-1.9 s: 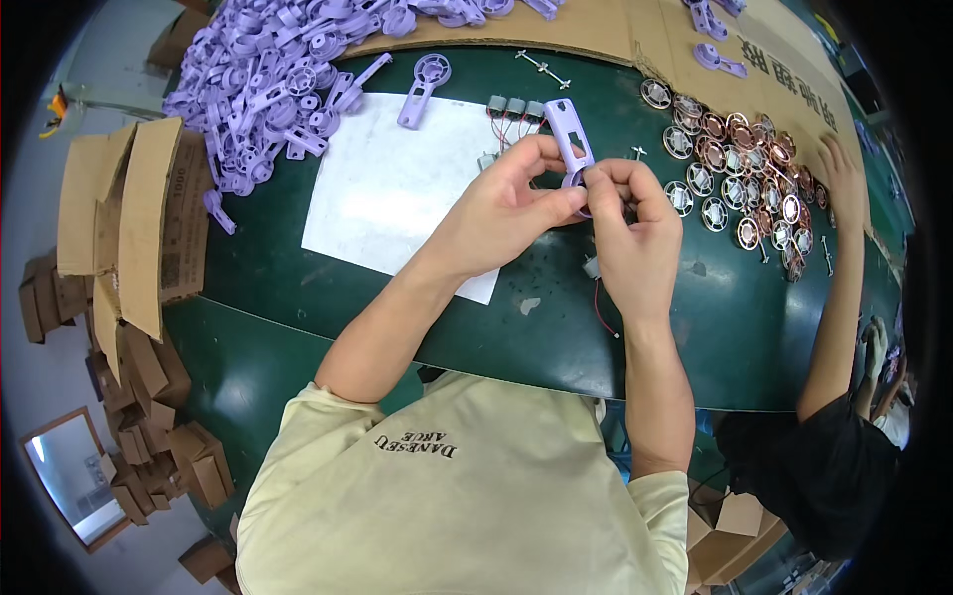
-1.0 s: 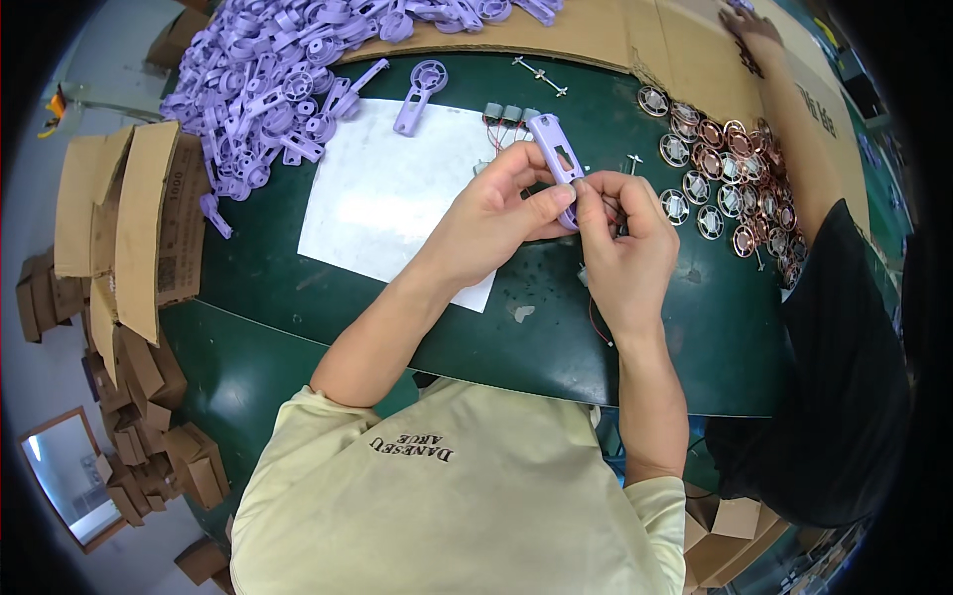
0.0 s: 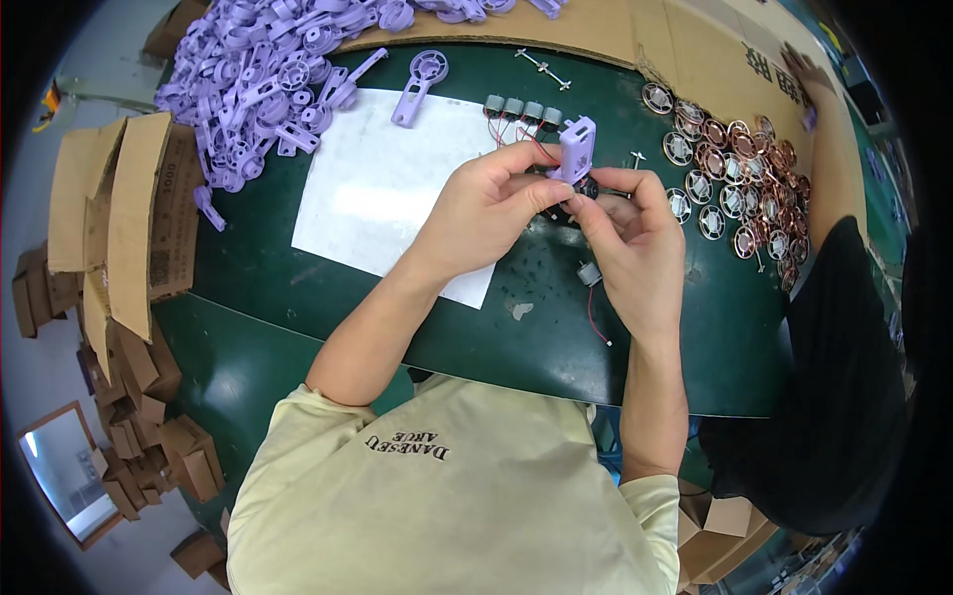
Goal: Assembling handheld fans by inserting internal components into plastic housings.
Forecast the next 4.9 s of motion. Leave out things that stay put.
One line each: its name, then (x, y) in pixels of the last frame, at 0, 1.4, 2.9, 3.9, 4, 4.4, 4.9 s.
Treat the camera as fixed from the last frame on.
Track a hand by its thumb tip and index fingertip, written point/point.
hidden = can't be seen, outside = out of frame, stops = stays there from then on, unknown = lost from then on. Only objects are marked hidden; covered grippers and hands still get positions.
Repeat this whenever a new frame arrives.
purple fan housing: (575, 153) (584, 151) (751, 68) stops
purple fan housing: (418, 86) (418, 86) (425, 125) (531, 140) (535, 140) (569, 154) (575, 155)
small wired motor: (588, 274) (588, 274) (595, 273) (632, 234) (620, 236) (616, 234) (613, 232)
left hand: (563, 190)/(568, 166) (571, 207)/(576, 180) (414, 125)/(426, 90) (531, 153)/(547, 133) (544, 162)/(555, 147) (546, 170)/(566, 154) (565, 186)/(564, 156)
right hand: (572, 205)/(589, 183) (591, 186)/(592, 171) (609, 280)/(600, 256) (587, 192)/(592, 184) (574, 204)/(580, 194) (579, 205)/(591, 209) (583, 211)/(597, 220)

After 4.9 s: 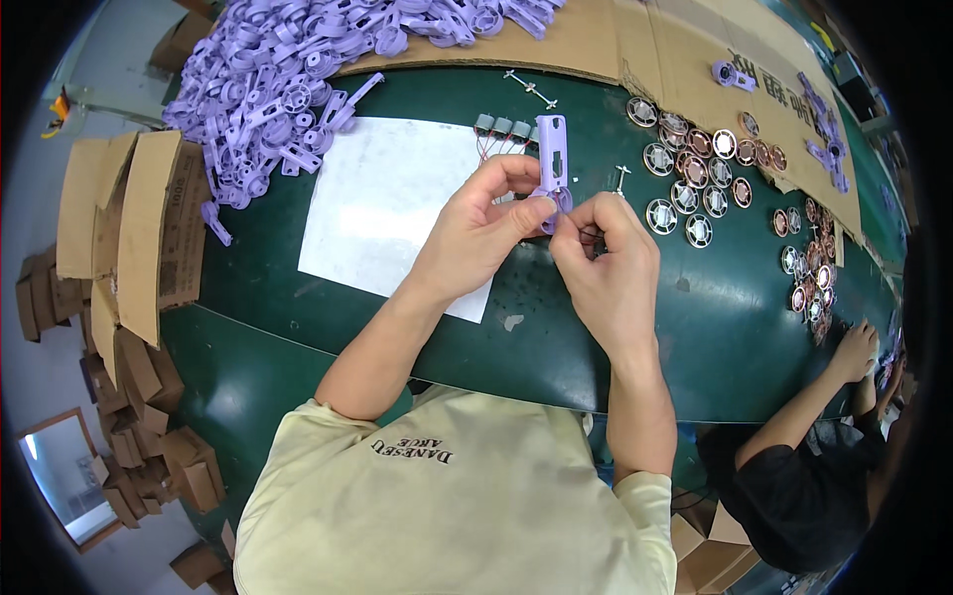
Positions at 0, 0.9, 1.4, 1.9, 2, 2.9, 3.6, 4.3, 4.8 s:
purple fan housing: (554, 171) (560, 180) (562, 194) (550, 186) (536, 173) (551, 168) (545, 165) (557, 168) (562, 175)
small wired motor: (593, 242) (601, 241) (616, 243) (605, 235) (598, 232) (585, 220) (572, 226) (566, 207) (561, 211)
left hand: (549, 201)/(548, 173) (558, 219)/(560, 184) (564, 228)/(565, 192) (559, 213)/(556, 192) (542, 195)/(537, 176) (554, 211)/(538, 171) (554, 202)/(539, 179) (550, 207)/(553, 181) (563, 230)/(557, 187)
right hand: (568, 224)/(581, 232) (570, 217)/(575, 216) (574, 225)/(577, 230) (574, 211)/(579, 205) (576, 218)/(584, 204) (585, 222)/(589, 202) (571, 231)/(582, 211) (570, 221)/(584, 200) (564, 218)/(572, 206)

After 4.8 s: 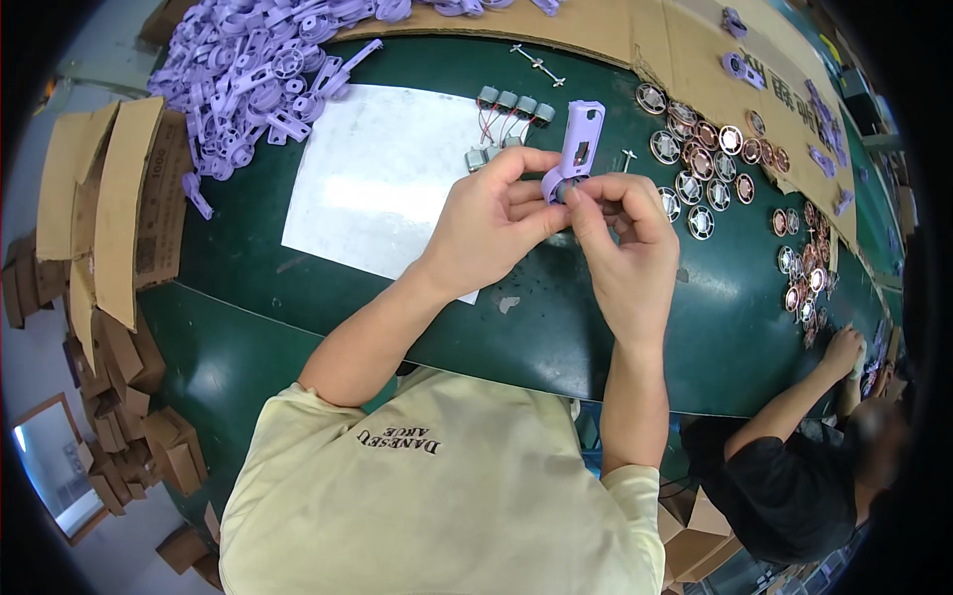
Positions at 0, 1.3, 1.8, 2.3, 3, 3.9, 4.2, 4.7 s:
purple fan housing: (576, 152) (550, 156) (576, 158) (569, 146) (717, 59) (702, 64) stops
purple fan housing: (351, 64) (351, 64) (351, 64) (351, 64) (345, 71) (474, 71) (493, 85) (536, 128)
small wired motor: (567, 190) (546, 190) (571, 195) (566, 187) hidden (714, 79) stops
small wired motor: (543, 113) (543, 113) (543, 113) (543, 113) (543, 113) (542, 143) (562, 164) (601, 208)
left hand: (567, 210)/(562, 165) (550, 185)/(552, 163) (557, 216)/(564, 176) (554, 196)/(559, 160) (356, 96)/(338, 84) (473, 89)/(482, 89) (474, 101)/(502, 97) (521, 144)/(539, 128)
right hand: (569, 198)/(578, 186) (572, 189)/(566, 175) (578, 185)/(575, 167) (575, 186)/(573, 163) (662, 100)/(662, 87) (543, 174)/(548, 151) (595, 154)/(591, 160) (566, 177)/(579, 188)

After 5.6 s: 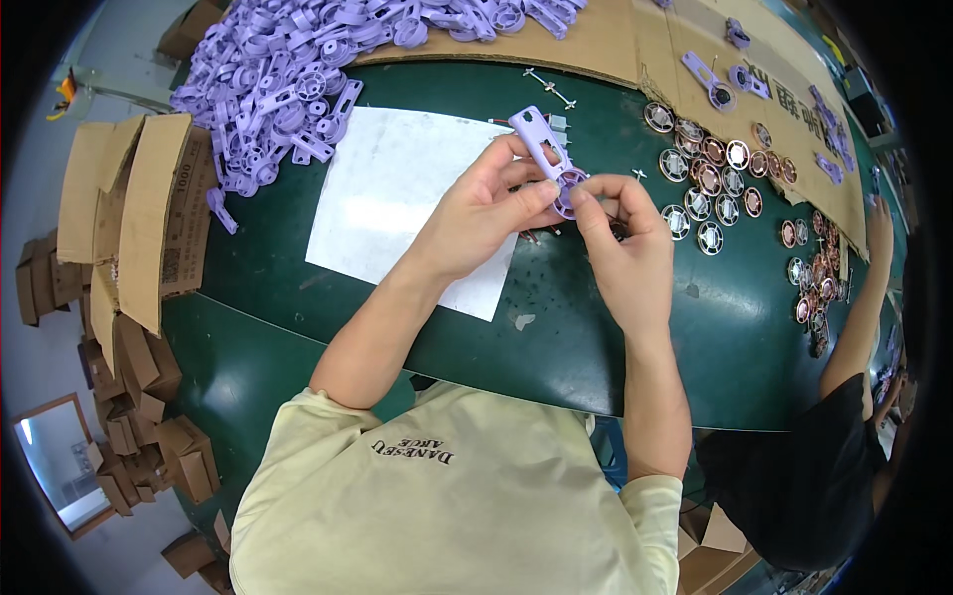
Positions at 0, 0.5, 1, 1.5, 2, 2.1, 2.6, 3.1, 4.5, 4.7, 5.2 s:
purple fan housing: (548, 161) (554, 172) (514, 136) (557, 160) (551, 153) (539, 152) (571, 154) (590, 168) (731, 108) stops
purple fan housing: hidden hidden hidden hidden hidden hidden hidden hidden (443, 107) (444, 130) (505, 105)
small wired motor: (616, 229) (620, 225) (602, 210) (585, 196) (566, 188) (552, 183) (575, 190) (590, 203) hidden hidden hidden
small wired motor: (557, 122) (557, 122) (557, 122) (557, 122) (557, 122) (557, 122) (557, 122) (557, 122) (562, 134) (564, 153) (581, 174)
left hand: (548, 185)/(554, 151) (561, 193)/(565, 166) (521, 153)/(520, 132) (553, 189)/(551, 160) (566, 196)/(570, 171) (558, 193)/(561, 165) (557, 198)/(567, 168) (568, 219)/(575, 187) (448, 141)/(442, 134) (455, 158)/(419, 142) (494, 120)/(519, 118)
right hand: (581, 197)/(581, 201) (583, 197)/(590, 193) (578, 216)/(582, 203) (579, 209)/(589, 186) (571, 211)/(580, 184) (579, 207)/(584, 179) (594, 188)/(592, 167) (593, 195)/(587, 177) (553, 170)/(551, 154) (570, 184)/(572, 172) (593, 177)/(587, 188)

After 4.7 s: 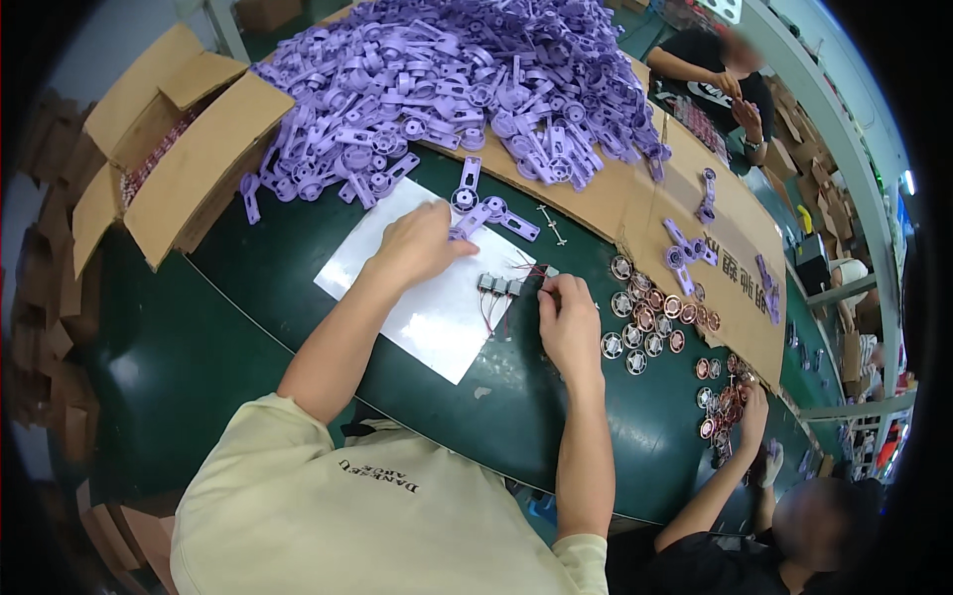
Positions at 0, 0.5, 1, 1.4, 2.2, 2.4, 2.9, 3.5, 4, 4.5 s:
purple fan housing: (466, 226) (524, 226) (531, 256) (542, 274) (547, 279) (547, 282) (526, 250) (546, 276) (558, 277) (545, 274)
small wired motor: (548, 274) (557, 292) (566, 312) (574, 330) (572, 335) (571, 334) (559, 315) (557, 307) (551, 304) (541, 298)
left hand: (466, 250)/(442, 226) (516, 234)/(528, 238) (521, 261)/(532, 263) (532, 283)/(541, 275) (541, 295)/(546, 281) (540, 297)/(547, 281) (527, 260)/(529, 247) (538, 287)/(538, 265) (542, 300)/(547, 293) (543, 296)/(552, 289)
right hand: (544, 298)/(548, 289) (564, 296)/(556, 303) (559, 302)/(556, 299) (555, 307)/(563, 313) (555, 309)/(563, 314) (551, 310)/(560, 314) (552, 316)/(557, 305) (549, 317)/(561, 301) (544, 317)/(561, 302) (551, 310)/(558, 298)

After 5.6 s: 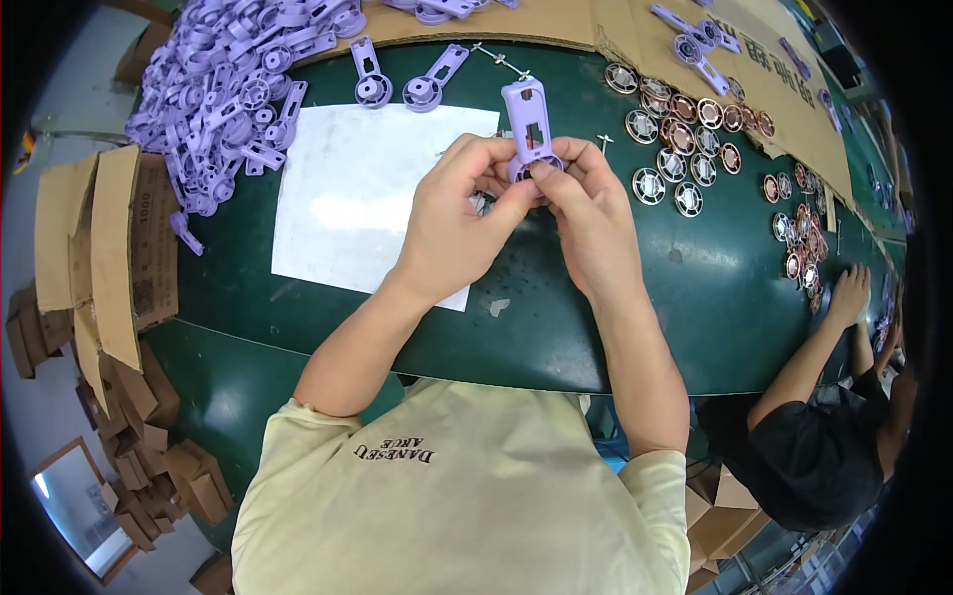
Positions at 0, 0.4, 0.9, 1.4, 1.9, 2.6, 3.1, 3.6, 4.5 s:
purple fan housing: (532, 134) (537, 129) (597, 88) (624, 1) stops
purple fan housing: (435, 79) (435, 79) (435, 79) (422, 109) (458, 86) (515, 117) (518, 129) (521, 137) (476, 102)
small wired motor: (539, 171) (547, 166) (604, 116) hidden hidden hidden hidden hidden hidden
small wired motor: hidden hidden (519, 161) (512, 157) (570, 176) (581, 190) (574, 195) (579, 193) (563, 174)
left hand: (532, 190)/(526, 156) (539, 186)/(534, 151) (475, 105)/(465, 81) (433, 118)/(412, 88) (458, 99)/(482, 96) (517, 140)/(527, 128) (521, 165)/(528, 137) (517, 160)/(525, 146) (497, 144)/(484, 107)
right hand: (543, 165)/(542, 151) (546, 168)/(551, 146) (602, 113)/(612, 108) (521, 165)/(515, 143) (568, 136)/(559, 134) (545, 157)/(555, 166) (544, 170)/(551, 173) (547, 169)/(550, 164) (553, 184)/(560, 158)

